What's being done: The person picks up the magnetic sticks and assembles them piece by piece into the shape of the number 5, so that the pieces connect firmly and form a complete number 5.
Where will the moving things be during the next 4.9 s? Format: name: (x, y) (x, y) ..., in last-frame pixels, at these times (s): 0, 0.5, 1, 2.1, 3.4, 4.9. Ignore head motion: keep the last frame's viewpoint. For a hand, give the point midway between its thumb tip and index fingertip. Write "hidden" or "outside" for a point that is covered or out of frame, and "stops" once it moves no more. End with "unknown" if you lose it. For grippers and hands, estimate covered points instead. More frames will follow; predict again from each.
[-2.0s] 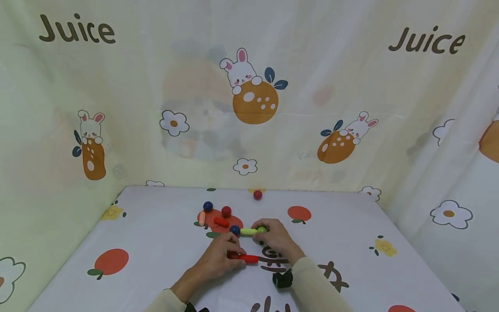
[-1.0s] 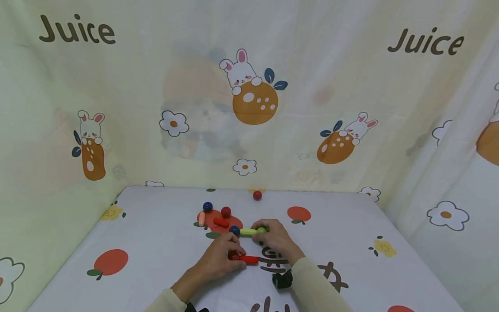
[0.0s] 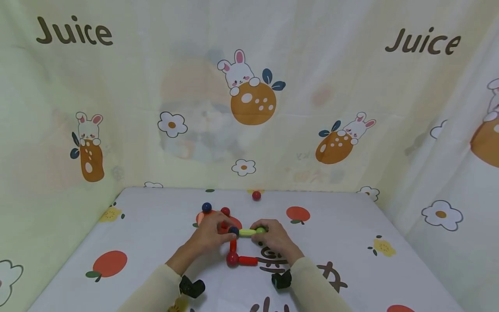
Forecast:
red magnetic ball: (225, 211) (225, 211) (225, 211) (227, 212) (229, 211) (255, 239)
left hand: (245, 229) (239, 218) (236, 209) (239, 209) (240, 207) (267, 236)

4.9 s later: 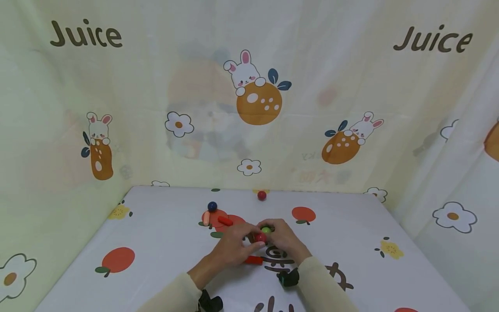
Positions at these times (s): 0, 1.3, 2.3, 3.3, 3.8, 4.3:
red magnetic ball: (260, 238) (270, 258) stops
left hand: (272, 236) (281, 254) (280, 257) (280, 258) (279, 256) (278, 252)

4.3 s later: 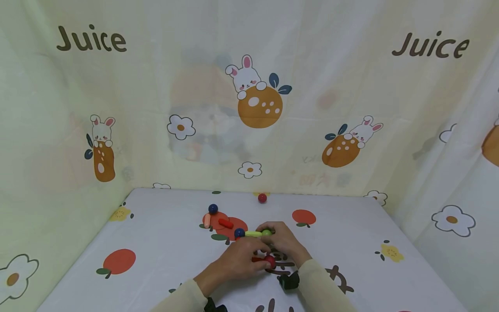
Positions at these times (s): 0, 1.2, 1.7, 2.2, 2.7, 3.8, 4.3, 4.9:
left hand: (278, 255) (259, 232) (246, 223) (237, 223) (238, 225) stops

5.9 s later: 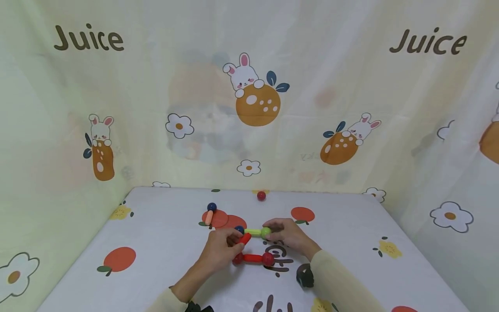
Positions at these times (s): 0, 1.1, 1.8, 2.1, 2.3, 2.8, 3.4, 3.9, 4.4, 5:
red magnetic stick: (244, 240) (252, 251) (261, 264) (264, 267) (265, 270) (269, 273) stops
left hand: (253, 238) (260, 249) (268, 259) (270, 261) (271, 263) (276, 266) (277, 269) (278, 271) (276, 271) (265, 258)

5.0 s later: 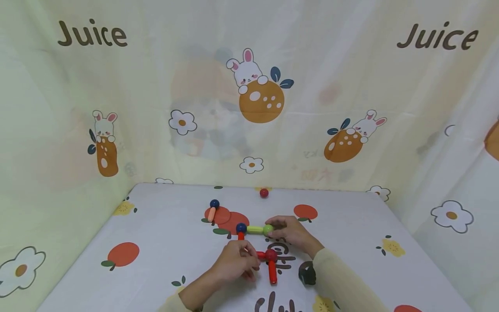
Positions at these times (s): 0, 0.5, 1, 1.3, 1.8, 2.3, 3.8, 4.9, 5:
blue magnetic ball: (214, 204) (214, 204) (214, 204) (214, 204) (214, 204) (214, 204) (219, 204) (213, 194) (213, 194)
left hand: (267, 255) (258, 238) (248, 223) (238, 214) (228, 209) (222, 203) (230, 206) (227, 193) (227, 193)

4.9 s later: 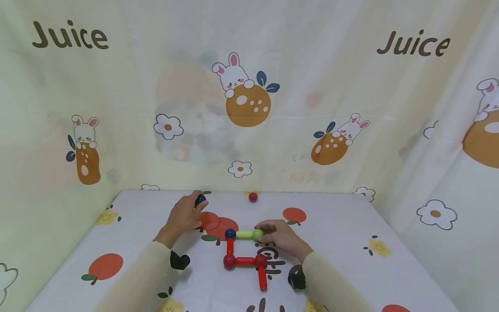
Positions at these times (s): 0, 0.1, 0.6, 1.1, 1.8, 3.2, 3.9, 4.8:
blue magnetic ball: (200, 199) (201, 199) (206, 200) (212, 207) (219, 219) (240, 248) (246, 265) (258, 291)
left hand: (215, 198) (215, 198) (220, 196) (225, 204) (231, 217) (252, 246) (258, 263) (271, 288)

